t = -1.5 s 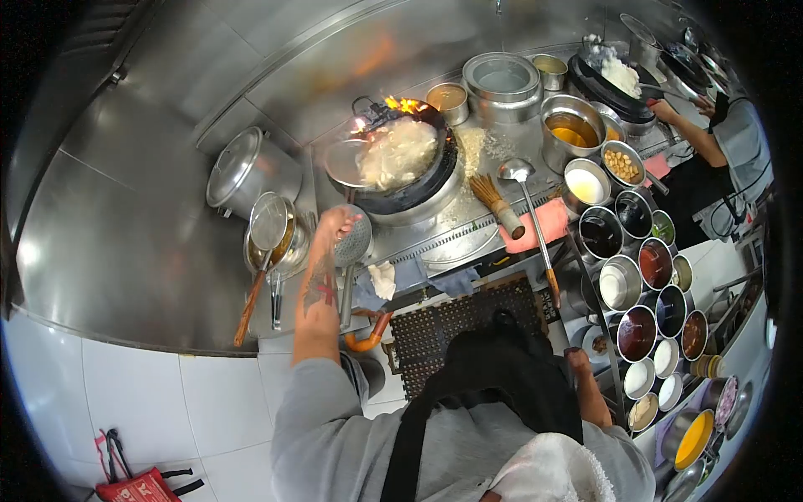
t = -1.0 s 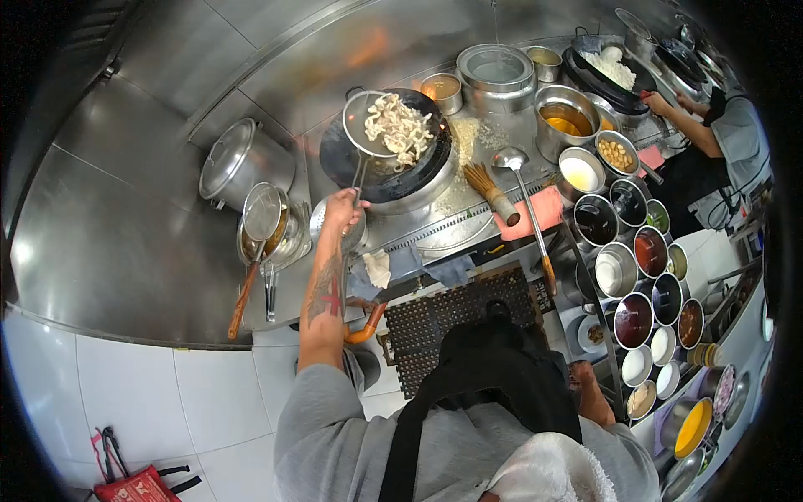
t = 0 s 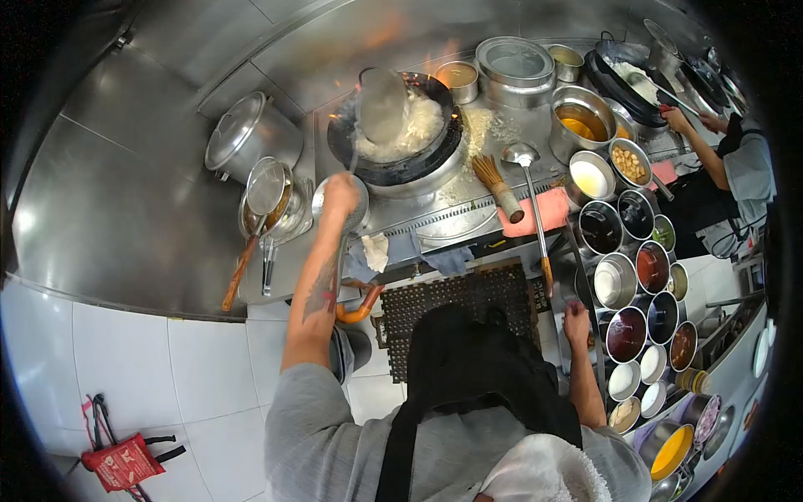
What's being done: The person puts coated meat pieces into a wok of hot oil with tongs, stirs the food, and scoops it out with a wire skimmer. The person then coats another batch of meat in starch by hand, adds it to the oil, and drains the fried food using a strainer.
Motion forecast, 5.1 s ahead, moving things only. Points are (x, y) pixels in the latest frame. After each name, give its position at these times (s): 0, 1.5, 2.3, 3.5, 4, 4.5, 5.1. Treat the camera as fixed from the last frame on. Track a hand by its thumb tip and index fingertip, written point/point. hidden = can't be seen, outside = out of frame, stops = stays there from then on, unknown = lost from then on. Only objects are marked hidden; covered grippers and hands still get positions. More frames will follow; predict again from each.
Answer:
wire mesh skimmer with metal handle: (381, 107) (326, 108) (377, 144) (381, 138) (407, 120) (389, 127) (376, 111)
long steel ladle with wooden grip: (532, 196) (459, 113) (436, 151) (531, 181) stops
batch of pale golden meat strips: (414, 125) (414, 125) (399, 135) (392, 137) (406, 128) (406, 131) (395, 107)
left hand: (350, 177)/(351, 181) (294, 164)/(296, 165) (338, 181)/(340, 187) (325, 179)/(324, 186) (358, 178)/(368, 180) (353, 190)/(363, 190) (360, 170)/(368, 169)
right hand: (566, 306)/(569, 304) (465, 161)/(475, 160) (447, 218)/(454, 215) (535, 231)/(546, 224) (464, 181)/(467, 176) (520, 270)/(549, 246) (509, 273)/(525, 263)

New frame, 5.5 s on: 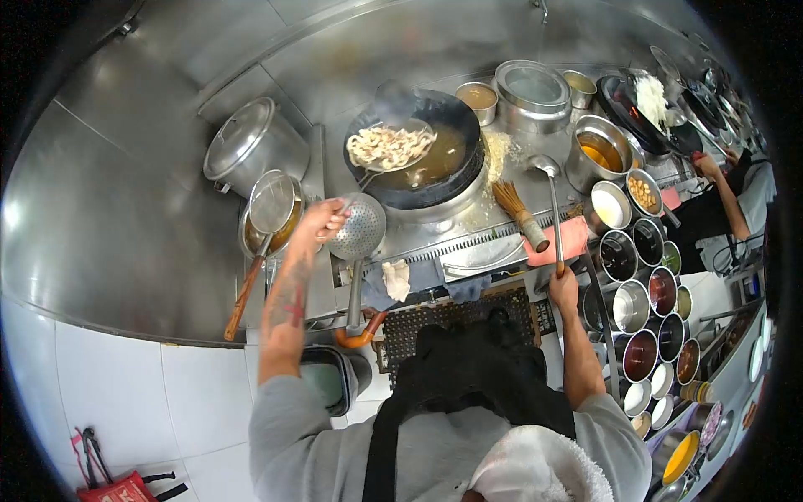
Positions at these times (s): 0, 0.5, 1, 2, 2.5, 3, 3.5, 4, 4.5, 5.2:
wire mesh skimmer with metal handle: (394, 146) (397, 161) (423, 152) (409, 144) (398, 155) (400, 141) (406, 124) (384, 94) (350, 137) (237, 230)
long steel ladle with wooden grip: (555, 207) (470, 142) (482, 129) (405, 100) (390, 130) (448, 106) (485, 108) (552, 204) (543, 203) (531, 228)
batch of pale golden meat strips: (390, 146) (401, 160) (426, 149) (407, 143) (397, 156) (402, 140) (407, 120) (384, 91) (346, 134) (237, 231)
left hand: (342, 204)/(348, 211) (322, 186)/(324, 194) (380, 203)/(390, 208) (402, 203)/(409, 199) (417, 201)/(418, 199) (396, 186)/(402, 188) (398, 183)/(406, 185) (344, 179)/(355, 180) (363, 224)/(368, 225) (249, 300)/(278, 297)
right hand: (551, 272)/(561, 269) (503, 191)/(508, 186) (507, 200)/(512, 195) (414, 118)/(416, 114) (408, 126)/(411, 124) (499, 150)/(499, 146) (512, 182)/(512, 183) (565, 272)/(572, 262) (543, 259)/(548, 242) (414, 349)/(414, 335)

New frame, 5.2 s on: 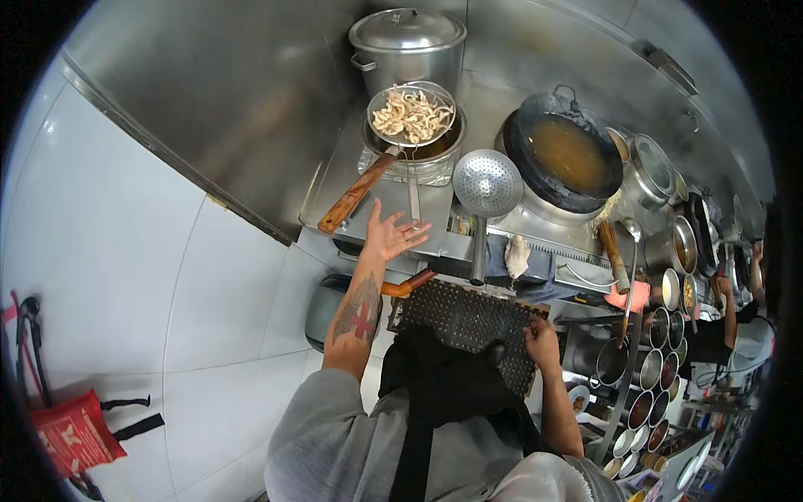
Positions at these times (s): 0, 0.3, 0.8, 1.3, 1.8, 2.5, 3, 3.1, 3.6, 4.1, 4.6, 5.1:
wire mesh skimmer with metal handle: (412, 114) (407, 113) (417, 107) (536, 94) outside outside outside outside (568, 363) (570, 380) (554, 377) (617, 306)
batch of pale golden meat strips: (412, 115) (407, 112) (419, 104) (567, 124) outside outside stops
left hand: (383, 197)/(405, 211) (404, 175)/(409, 175) (395, 185)/(399, 186) (419, 201)/(429, 195) outside/(596, 501) outside outside (594, 500)/outside (522, 370)/(518, 372) (546, 382)/(539, 385) (511, 382)/(509, 387) (500, 376)/(502, 373)
right hand: (530, 329)/(535, 316) (517, 354)/(523, 344) (515, 391)/(518, 384) (503, 430)/(509, 421) outside/(498, 497) outside outside outside outside outside outside outside

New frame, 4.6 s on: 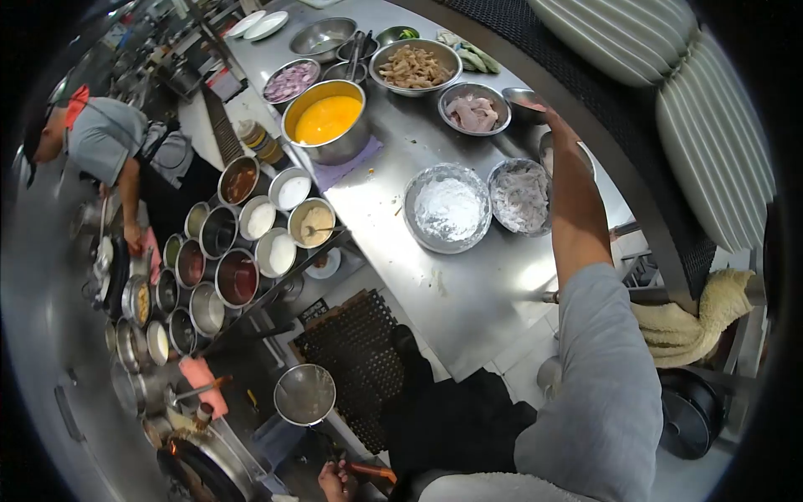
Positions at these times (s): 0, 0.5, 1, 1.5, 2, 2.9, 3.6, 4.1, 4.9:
wire mesh skimmer with metal handle: (305, 394) (216, 462) outside (184, 468) outside (159, 462) (134, 420) outside outside
steel bowl of raw red meat: (526, 104) (481, 84) (275, 380) (243, 436) (212, 416) (210, 423) (200, 424) (223, 485) (263, 374)
left hand: (336, 463)/(341, 461) outside outside outside outside outside (162, 489)/(161, 487) outside (240, 500)/(253, 494)
right hand: (552, 117)/(562, 120) (506, 98)/(503, 108) (296, 386)/(297, 388) (247, 445)/(251, 443) (204, 411)/(210, 410) (196, 416)/(201, 412) (188, 419)/(195, 413) (204, 485)/(207, 481) (281, 404)/(283, 393)

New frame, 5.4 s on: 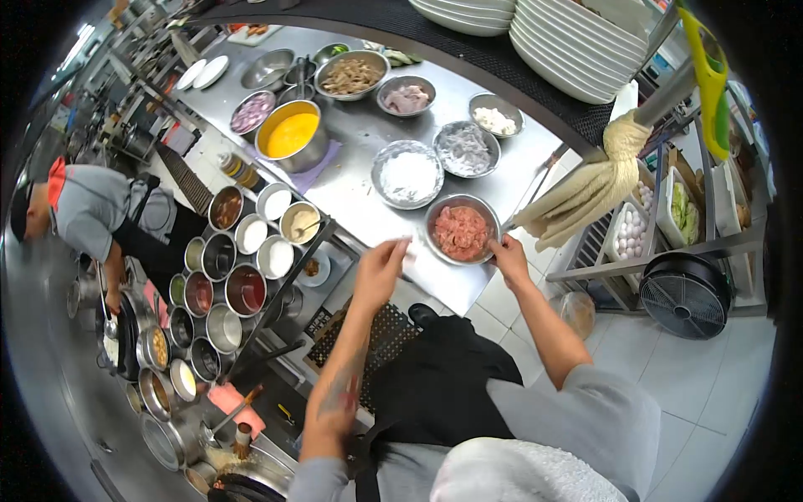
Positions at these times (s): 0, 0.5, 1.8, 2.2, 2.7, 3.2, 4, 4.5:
steel bowl of starch-coated meat: (465, 149) (477, 153) outside outside outside (322, 436) (385, 251) (393, 222)
steel tongs: outside outside outside outside outside (293, 291) (434, 115) (435, 116)
left hand: (405, 245)/(409, 245) (460, 136)/(453, 134) outside outside outside (330, 466)/(324, 458) (377, 275)/(379, 270) (380, 242)/(382, 241)
right hand: (489, 241)/(492, 248) (516, 260)/(514, 263) outside outside outside (317, 296)/(320, 284) (454, 101)/(456, 105) (447, 98)/(445, 99)

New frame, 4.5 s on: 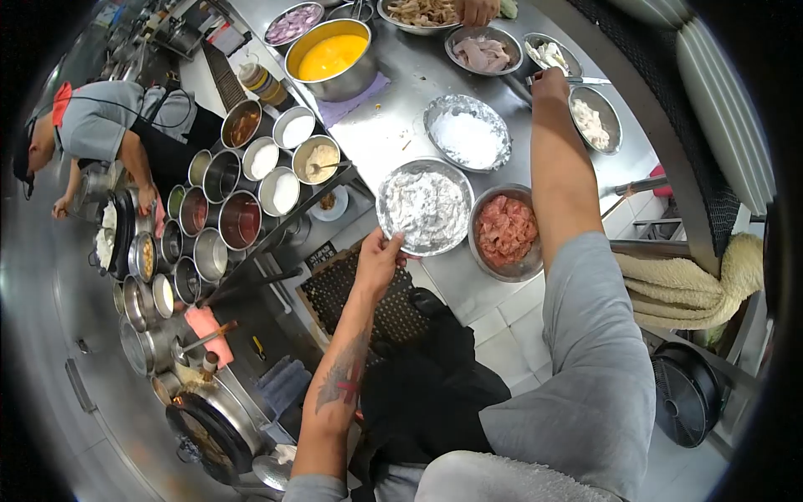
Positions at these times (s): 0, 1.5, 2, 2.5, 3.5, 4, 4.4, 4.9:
steel tongs: (517, 88) (193, 495) (191, 486) (204, 490) (204, 488) (196, 485) (132, 430) (195, 283)
small starch-dusted steel bowl: (552, 56) (201, 483) (206, 474) (209, 479) (213, 481) (219, 487) (179, 452) (321, 205)
batch of white coated food slices: (550, 55) (206, 475) (209, 470) (195, 455) stops
left hand: (401, 232)/(405, 230) (210, 486)/(212, 484) (209, 478)/(213, 477) (214, 484)/(219, 484) (217, 491)/(220, 490) (223, 496)/(226, 495) (195, 464)/(196, 461) (303, 215)/(307, 213)
right hand: (538, 72)/(535, 72) (191, 474)/(186, 471) (188, 465)/(189, 462) (201, 469)/(202, 467) (201, 469)/(202, 466) (192, 467)/(193, 464) (150, 417)/(155, 412) (254, 294)/(257, 283)

